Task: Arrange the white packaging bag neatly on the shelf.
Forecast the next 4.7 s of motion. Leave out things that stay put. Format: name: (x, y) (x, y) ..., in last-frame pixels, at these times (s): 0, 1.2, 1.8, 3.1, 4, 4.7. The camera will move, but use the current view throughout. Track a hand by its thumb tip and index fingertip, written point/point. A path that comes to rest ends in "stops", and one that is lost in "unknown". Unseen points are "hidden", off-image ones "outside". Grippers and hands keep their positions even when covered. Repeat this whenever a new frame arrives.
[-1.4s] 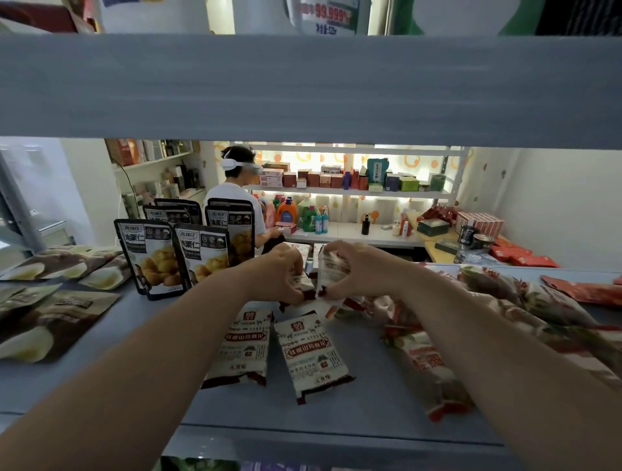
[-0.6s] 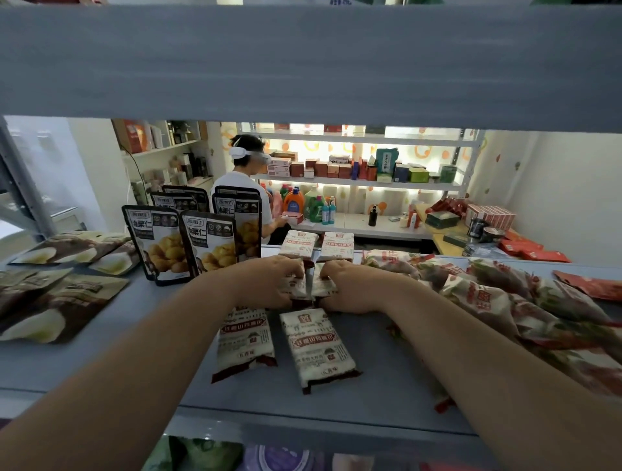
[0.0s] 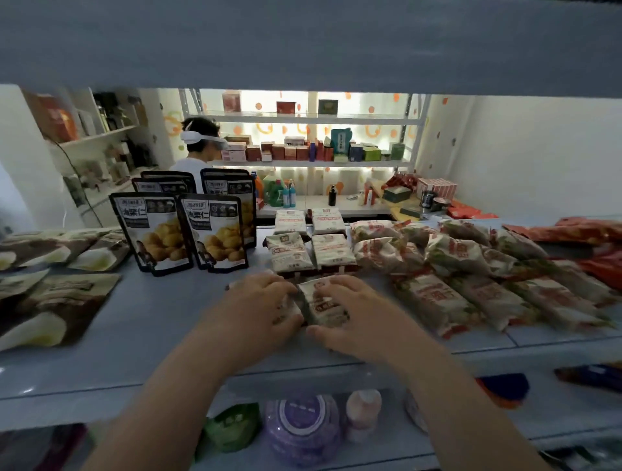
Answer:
white snack pack with brown ends: (277, 303) (359, 233) (368, 242) (285, 227) (293, 238) (293, 238)
white snack pack with brown ends: (326, 301) (383, 188) (370, 208) (342, 232) stops
transparent dried longan bag: (374, 230) hidden hidden (373, 229) (405, 226) (424, 211)
transparent dried longan bag: (416, 233) hidden hidden hidden hidden (435, 205)
left hand: (303, 309)/(300, 284) (367, 249)/(372, 222) (375, 255)/(384, 236) (333, 245)/(340, 216) (410, 260)/(432, 222) (415, 212)/(418, 206)
right hand: (306, 329)/(312, 286) (384, 181)/(385, 178) (369, 193)/(369, 203) (378, 226)/(370, 217) (411, 239)/(403, 223) (426, 201)/(437, 215)

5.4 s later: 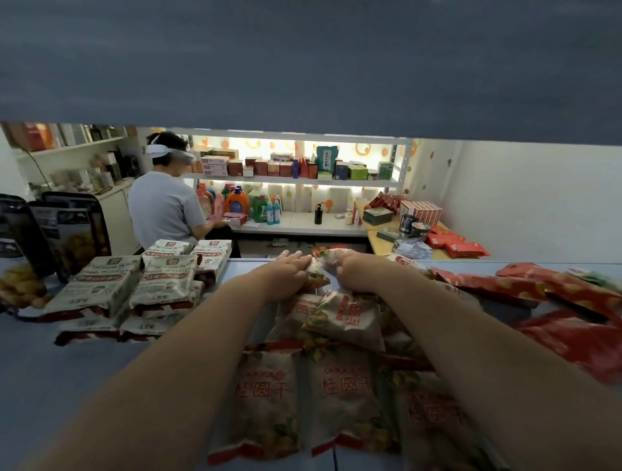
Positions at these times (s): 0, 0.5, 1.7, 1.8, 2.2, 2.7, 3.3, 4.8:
white snack pack with brown ends: (151, 324) (151, 324) (151, 324) (151, 324) (151, 324) (151, 324) (151, 319) (161, 314)
white snack pack with brown ends: (95, 287) (95, 287) (177, 278) (210, 285) (242, 302) (237, 308) (229, 315) (219, 310)
white snack pack with brown ends: (165, 283) (165, 283) (222, 246) (239, 241) (251, 246) (241, 256) stops
transparent dried longan bag: (313, 275) (306, 271) (299, 272) stops
transparent dried longan bag: (335, 260) (329, 266) hidden hidden hidden hidden hidden (353, 275)
left hand: (306, 273)/(310, 255) (298, 270)/(302, 250) (151, 297)/(175, 271) (182, 301)/(205, 277) (221, 328)/(248, 307) (184, 275)/(195, 252) (165, 313)/(181, 281) (368, 280)/(367, 270)
right hand: (345, 278)/(337, 258) (322, 263)/(326, 257) (212, 263)/(226, 229) (231, 259)/(243, 225) (243, 261)/(249, 236) (220, 267)/(235, 251) (194, 298)/(213, 271) (406, 268)/(407, 267)

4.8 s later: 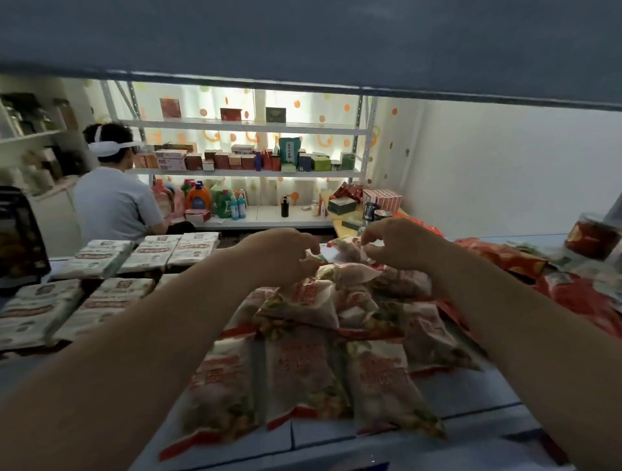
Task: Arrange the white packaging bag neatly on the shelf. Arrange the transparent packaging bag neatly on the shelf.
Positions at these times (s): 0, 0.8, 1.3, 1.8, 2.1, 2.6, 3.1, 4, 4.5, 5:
transparent dried longan bag: (311, 258) hidden hidden hidden hidden (294, 247) stops
transparent dried longan bag: (348, 274) (364, 272) (352, 260) (352, 274) (360, 274) (366, 273) (366, 271) hidden hidden hidden
red pouch with yellow chestnut print: (501, 258) (501, 258) (501, 258) (501, 258) (501, 258) (501, 258) (501, 258) (490, 261) (457, 261) (465, 236)
red pouch with yellow chestnut print: hidden hidden hidden hidden (518, 256) (518, 256) (518, 256) (508, 256) (503, 256) (501, 252)
left hand: (322, 260)/(322, 252) (356, 277)/(348, 269) (329, 257)/(337, 251) (329, 270)/(341, 268) (345, 260)/(354, 262) (360, 269)/(361, 262) (366, 273)/(369, 259) (438, 242)/(421, 240) (444, 257)/(391, 242) (438, 223)/(422, 214)
right hand: (358, 247)/(361, 247) (361, 252)/(359, 237) (350, 245)/(328, 237) (349, 252)/(336, 244) (361, 249)/(349, 243) (364, 257)/(346, 243) (373, 263)/(359, 250) (499, 255)/(490, 251) (490, 253)/(493, 245) (484, 255)/(476, 214)

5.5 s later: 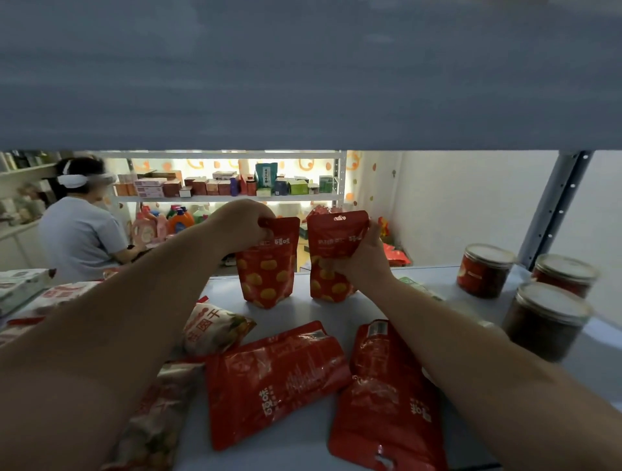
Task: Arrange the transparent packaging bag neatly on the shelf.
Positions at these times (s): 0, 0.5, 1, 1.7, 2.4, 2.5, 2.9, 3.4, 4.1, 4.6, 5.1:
transparent dried longan bag: outside outside outside outside outside outside (60, 327) (56, 349) (47, 347) (8, 355) (8, 355)
transparent dried longan bag: hidden hidden (7, 352) (7, 352) (7, 352) (7, 352) (4, 348) (43, 344) (11, 340) outside outside
left hand: (267, 227)/(275, 220) (269, 232)/(270, 215) (230, 306)/(232, 242) outside outside outside outside outside/(7, 345) outside/(17, 347) outside outside
right hand: (319, 260)/(359, 223) (322, 251)/(360, 230) (260, 296)/(277, 239) outside/(35, 385) outside outside/(5, 308) outside/(73, 291) (50, 331)/(62, 317) (36, 367)/(50, 328) outside outside

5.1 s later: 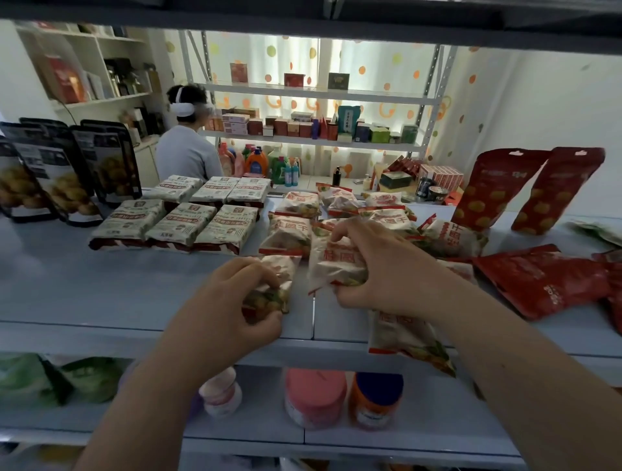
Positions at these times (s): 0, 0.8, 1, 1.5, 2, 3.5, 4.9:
transparent dried longan bag: (270, 285) (285, 279) (300, 272) hidden hidden hidden hidden
transparent dried longan bag: (335, 262) (321, 288) (334, 289) (345, 287) stops
transparent dried longan bag: (383, 200) (383, 200) (383, 200) (383, 200) (390, 199) (384, 186) (377, 198)
transparent dried longan bag: (452, 238) (452, 238) (452, 238) (441, 232) (448, 208) (426, 216) (414, 204)
left hand: (278, 319)/(280, 288) (293, 312)/(298, 270) (303, 280)/(306, 249) (392, 216)/(402, 202) (397, 206)/(399, 198) (396, 177)/(377, 157) (398, 217)/(390, 199)
right hand: (334, 296)/(330, 239) (316, 308)/(322, 258) (337, 275)/(338, 241) (442, 248)/(430, 212) (448, 222)/(453, 192) (417, 208)/(428, 198) (410, 212)/(408, 210)

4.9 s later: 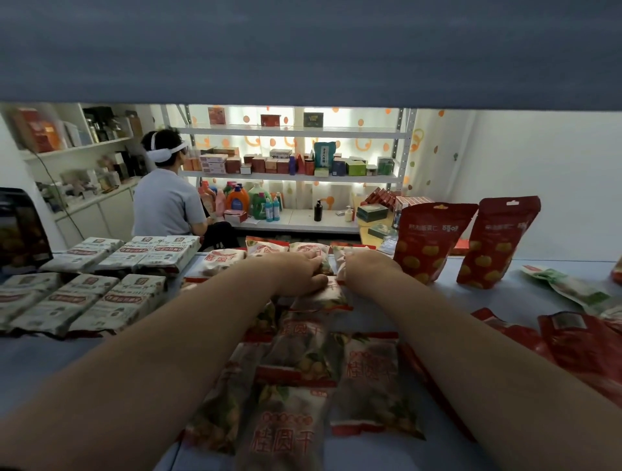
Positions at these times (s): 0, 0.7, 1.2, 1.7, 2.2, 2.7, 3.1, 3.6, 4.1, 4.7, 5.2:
transparent dried longan bag: (284, 427) (284, 427) (299, 454) (313, 451) (315, 460) outside outside (294, 398) (406, 391) (394, 391) (394, 391)
transparent dried longan bag: (372, 384) (372, 384) (355, 400) (377, 347) (369, 311) (366, 319) (382, 312) (382, 312) (382, 312) (382, 312) hidden
transparent dried longan bag: (324, 294) (324, 294) (324, 294) (324, 294) (324, 294) (324, 294) (324, 294) (324, 294) (324, 294) (324, 294) (309, 296)
transparent dried longan bag: (301, 345) (301, 345) (301, 345) (301, 345) (301, 345) (301, 345) (299, 353) (303, 364) (307, 377) (301, 371) (306, 369)
plain red snack pouch: (505, 330) (505, 330) (505, 330) (505, 330) (505, 330) (505, 330) (505, 330) (505, 330) (499, 355) (521, 347) (521, 347)
left hand: (327, 277)/(324, 254) (303, 342)/(305, 334) (313, 387)/(312, 363) (321, 385)/(322, 359) outside/(342, 389) outside/(364, 427) outside outside/(326, 392) (420, 433)/(434, 367) (387, 389)/(366, 335) (330, 418)/(327, 370)
right hand: (344, 269)/(346, 264) (344, 348)/(342, 323) (336, 454)/(334, 363) (377, 387)/(372, 358) (370, 324)/(356, 309) (354, 338)/(348, 289) (323, 386)/(303, 337) (355, 397)/(333, 355) (436, 395)/(424, 346) (409, 352)/(393, 329) (324, 309)/(309, 294)

